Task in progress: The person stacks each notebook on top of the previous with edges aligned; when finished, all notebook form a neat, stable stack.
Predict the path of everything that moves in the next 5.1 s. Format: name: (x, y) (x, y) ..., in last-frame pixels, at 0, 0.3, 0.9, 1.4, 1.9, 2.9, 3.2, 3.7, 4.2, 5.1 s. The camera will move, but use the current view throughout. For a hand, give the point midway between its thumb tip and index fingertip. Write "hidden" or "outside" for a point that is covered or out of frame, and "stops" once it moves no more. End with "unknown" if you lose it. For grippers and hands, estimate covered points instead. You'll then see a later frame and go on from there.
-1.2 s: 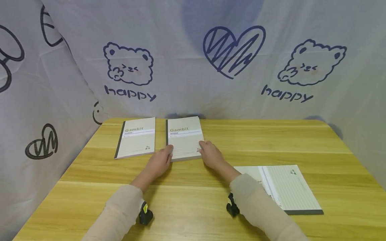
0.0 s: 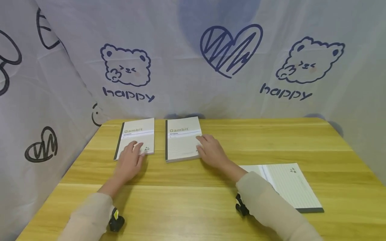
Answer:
white Gambit notebook: (136, 137) (136, 137) (136, 137) (136, 139) (137, 144) (138, 153) (139, 155) (139, 157) (141, 159) (141, 159)
left hand: (145, 146) (129, 150) (133, 154) (132, 158) (133, 163) (138, 177) (140, 179) (142, 183) (144, 185) (129, 173)
right hand: (195, 140) (179, 145) unknown

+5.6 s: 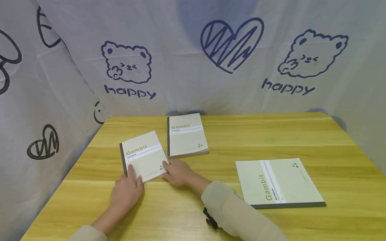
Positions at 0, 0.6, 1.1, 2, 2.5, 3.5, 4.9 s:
white Gambit notebook: (144, 156) (142, 155) (142, 151) (150, 139) (165, 130) (184, 129) (186, 133)
left hand: (136, 169) (128, 162) (130, 159) (134, 150) (148, 142) (169, 139) (172, 143)
right hand: (163, 165) (164, 164) (164, 160) (171, 149) (185, 139) (200, 136) (201, 139)

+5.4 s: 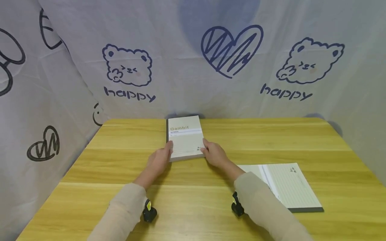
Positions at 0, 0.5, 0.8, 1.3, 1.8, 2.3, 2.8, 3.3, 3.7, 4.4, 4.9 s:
white Gambit notebook: (281, 186) (281, 186) (281, 186) (281, 186) (281, 186) (277, 187) (272, 185) (263, 178) (258, 176) (255, 174) (254, 174)
left hand: (171, 144) (183, 138) (199, 152) (219, 176) (235, 195) (243, 209) (234, 195) (223, 175) (223, 167) (225, 154) (240, 175)
right hand: (200, 142) (221, 135) (235, 142) (249, 160) (262, 169) (276, 169) (273, 167) (271, 166) (270, 168) (270, 176) (269, 177)

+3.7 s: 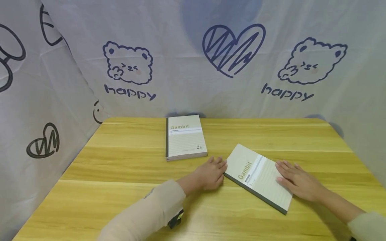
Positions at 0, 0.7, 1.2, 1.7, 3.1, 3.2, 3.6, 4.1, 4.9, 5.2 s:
white Gambit notebook: (259, 176) (255, 174) (254, 173) (254, 173) (245, 159) (245, 158) (244, 153) stops
left hand: (223, 167) (225, 154) (240, 176) (244, 194) (226, 168) (226, 167) (225, 163) (227, 160) (230, 159) (231, 161)
right hand: (271, 169) (270, 177) (270, 178) (269, 180) (256, 171) (256, 170) (254, 166) (256, 159) (256, 160) (252, 161)

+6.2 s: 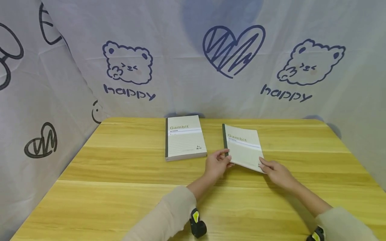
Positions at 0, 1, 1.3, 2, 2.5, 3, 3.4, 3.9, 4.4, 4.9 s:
white Gambit notebook: (244, 147) (232, 126) (224, 124) (203, 123) (191, 126) (186, 134) stops
left hand: (228, 152) (211, 136) (204, 136) (184, 135) (173, 139) (168, 143) (169, 145) stops
right hand: (254, 159) (248, 138) (241, 137) (220, 134) (208, 136) (201, 140) stops

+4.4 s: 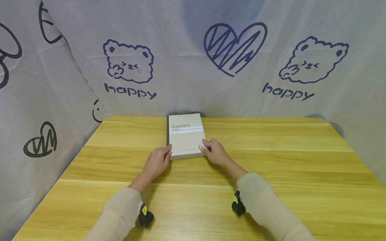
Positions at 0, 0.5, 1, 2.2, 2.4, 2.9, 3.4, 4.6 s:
white Gambit notebook: (186, 135) (186, 135) (186, 134) (189, 136) (191, 138) (202, 141) (215, 145) (227, 152)
left hand: (171, 147) (170, 145) (172, 143) (174, 145) (176, 146) (185, 149) (197, 153) (207, 158)
right hand: (200, 143) (200, 141) (199, 140) (202, 144) (204, 145) (214, 150) (228, 155) (241, 160)

